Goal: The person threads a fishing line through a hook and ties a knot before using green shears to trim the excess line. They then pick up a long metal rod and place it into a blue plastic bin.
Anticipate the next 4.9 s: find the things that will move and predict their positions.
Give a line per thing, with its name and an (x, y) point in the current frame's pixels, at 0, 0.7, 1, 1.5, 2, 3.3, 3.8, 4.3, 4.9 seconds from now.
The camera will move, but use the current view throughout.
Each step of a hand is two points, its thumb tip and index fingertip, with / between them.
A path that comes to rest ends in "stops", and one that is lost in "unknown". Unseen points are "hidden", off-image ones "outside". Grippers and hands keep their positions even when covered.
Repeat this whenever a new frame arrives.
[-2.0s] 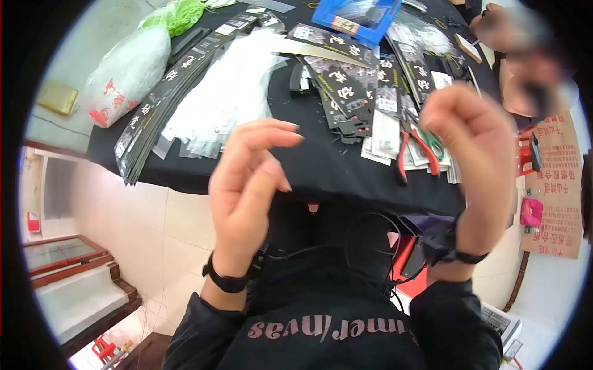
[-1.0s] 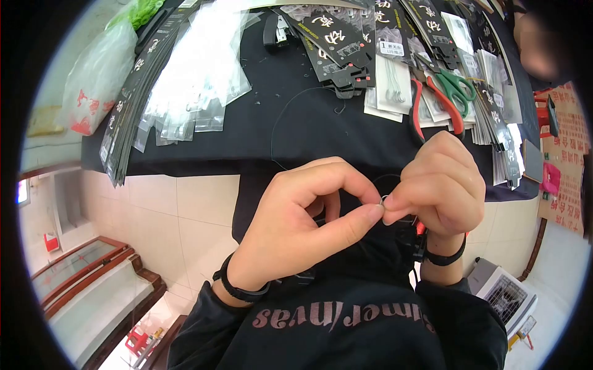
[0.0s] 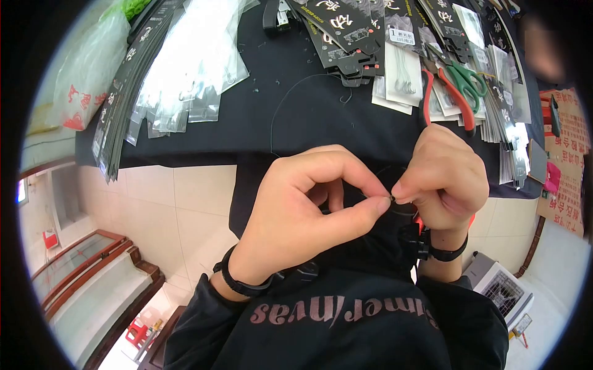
green fishing line with hook: (274, 120) (272, 124) (273, 126) (273, 126) (274, 126) (309, 78) (310, 77) (297, 81) (304, 81)
small metal swivel: (393, 198) (392, 185) (390, 190) (389, 186) (389, 190) hidden hidden hidden hidden
left hand: (368, 208)/(369, 197) (364, 190)/(360, 176) (374, 201)/(369, 181) (375, 206)/(366, 193) (378, 205)/(370, 181) (281, 114)/(290, 103) (304, 128)/(317, 118) (297, 135)/(307, 127) unknown
right hand: (386, 206)/(397, 184) (386, 184)/(400, 175) (383, 189)/(396, 176) (384, 188)/(396, 176) (385, 188)/(396, 179) (354, 95)/(360, 88) (356, 96)/(363, 89) (348, 95)/(354, 85) (350, 84)/(354, 77)

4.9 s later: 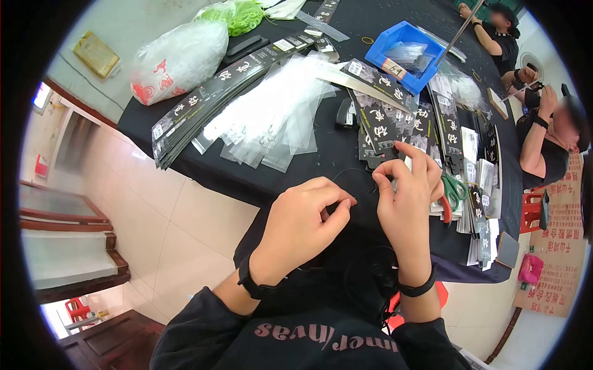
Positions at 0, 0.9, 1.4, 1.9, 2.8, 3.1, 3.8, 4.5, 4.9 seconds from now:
green fishing line with hook: (352, 169) (350, 168) (347, 173) (347, 171) (353, 188) (355, 188) (357, 202) (360, 203) (369, 206)
right hand: (379, 180)/(383, 177) (377, 181)/(381, 179) (371, 187)/(371, 187) (371, 187)/(371, 189) (369, 214)/(373, 210) (373, 211)/(376, 208) (373, 223)/(375, 215) (376, 226)/(380, 220) (381, 225)/(384, 219)

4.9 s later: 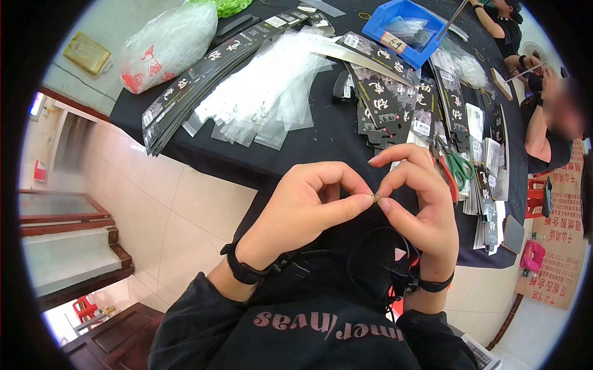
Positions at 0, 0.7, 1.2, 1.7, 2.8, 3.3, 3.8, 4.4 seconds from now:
green fishing line with hook: (371, 183) (371, 182) (345, 173) (343, 170) stops
small metal swivel: hidden (373, 188) (347, 176) (344, 179) (371, 196) (369, 195) (370, 188) (372, 191)
left hand: (360, 202)/(358, 199) (355, 191)/(354, 188) (339, 179)/(340, 177) (332, 176)/(334, 173) (360, 200)/(358, 202) (361, 202)/(358, 202) (360, 192)/(360, 188) (365, 197)/(366, 192)
right hand: (384, 204)/(387, 197) (385, 197)/(389, 191) (364, 180)/(363, 168) (361, 181)/(364, 170) (376, 194)/(379, 190) (372, 197)/(376, 191) (370, 197)/(377, 185) (382, 193)/(382, 182)

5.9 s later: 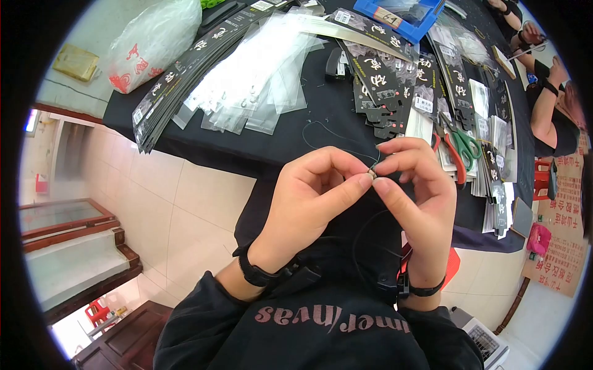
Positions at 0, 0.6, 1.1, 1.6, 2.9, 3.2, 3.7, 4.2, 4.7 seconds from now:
green fishing line with hook: (341, 148) (344, 149) (359, 152) (354, 144) (347, 140) (354, 153) (369, 176) (361, 219) (385, 230)
small metal swivel: (372, 173) (375, 173) (381, 174) hidden (367, 179) (369, 183) (400, 195) (427, 214) (435, 210)
left hand: (366, 178)/(363, 172) (369, 180)/(365, 175) (356, 181)/(359, 172) (360, 188)/(361, 178) (355, 167)/(359, 163) (351, 160)/(354, 161) (303, 140)/(313, 151) (308, 160)/(328, 160) (347, 296)/(348, 292)
right hand: (378, 182)/(383, 167) (382, 179)/(386, 170) (387, 180)/(394, 173) (379, 191)/(387, 182) (376, 184)/(384, 176) (381, 188)/(388, 183) (411, 197)/(419, 192) (434, 215)/(443, 208) (436, 206)/(448, 201)

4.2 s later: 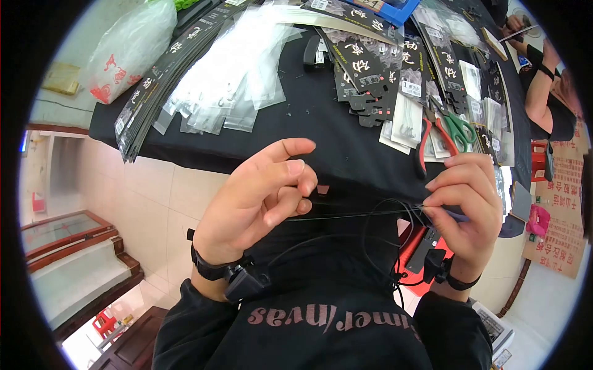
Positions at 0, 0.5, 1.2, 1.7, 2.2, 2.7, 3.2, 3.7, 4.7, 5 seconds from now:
green fishing line with hook: (347, 216) (375, 226) (406, 202) (406, 205) (401, 201) (400, 197) (398, 197) (397, 203) stops
small metal swivel: (420, 206) (428, 201) (418, 197) (411, 203) (406, 200) (404, 195) (401, 195) (402, 201) (409, 202) (408, 206)
left hand: (285, 157)/(309, 155) (336, 300)/(339, 293) (389, 201)/(398, 175) (401, 208)/(399, 212) (395, 205)/(394, 209) (394, 198)/(393, 205) (393, 198)/(392, 203) (390, 207)/(390, 212) (367, 194)/(392, 187) (391, 207)/(395, 207)
right hand: (428, 206)/(437, 200) (429, 198)/(442, 191) (423, 186)/(436, 189) (416, 197)/(427, 195) (411, 199)/(420, 194) (407, 199)/(418, 187) (404, 198)/(416, 192) (399, 203)/(408, 187) (405, 199)/(415, 194) (399, 202)/(408, 198)

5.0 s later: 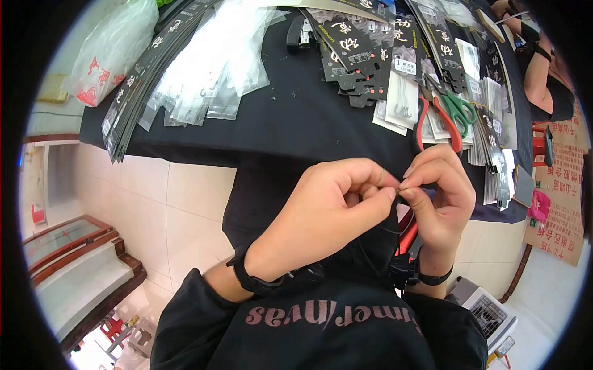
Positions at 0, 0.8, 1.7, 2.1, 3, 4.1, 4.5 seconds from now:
green fishing line with hook: (397, 190) (398, 202) (400, 209) (399, 212) (400, 207) (406, 211) (396, 189)
small metal swivel: (406, 191) (404, 202) (406, 211) (405, 214) (404, 206) (411, 211) (403, 186)
left hand: (388, 193)/(393, 193) (393, 205)/(387, 215) (395, 211)/(388, 222) (394, 214)/(389, 223) (398, 209)/(392, 219) (400, 215)/(392, 226) (394, 197)/(386, 206)
right hand: (396, 188)/(407, 183) (402, 198)/(408, 187) (407, 215)/(405, 198) (403, 217)/(406, 203) (401, 207)/(410, 194) (407, 210)/(414, 198) (448, 161)/(459, 149)

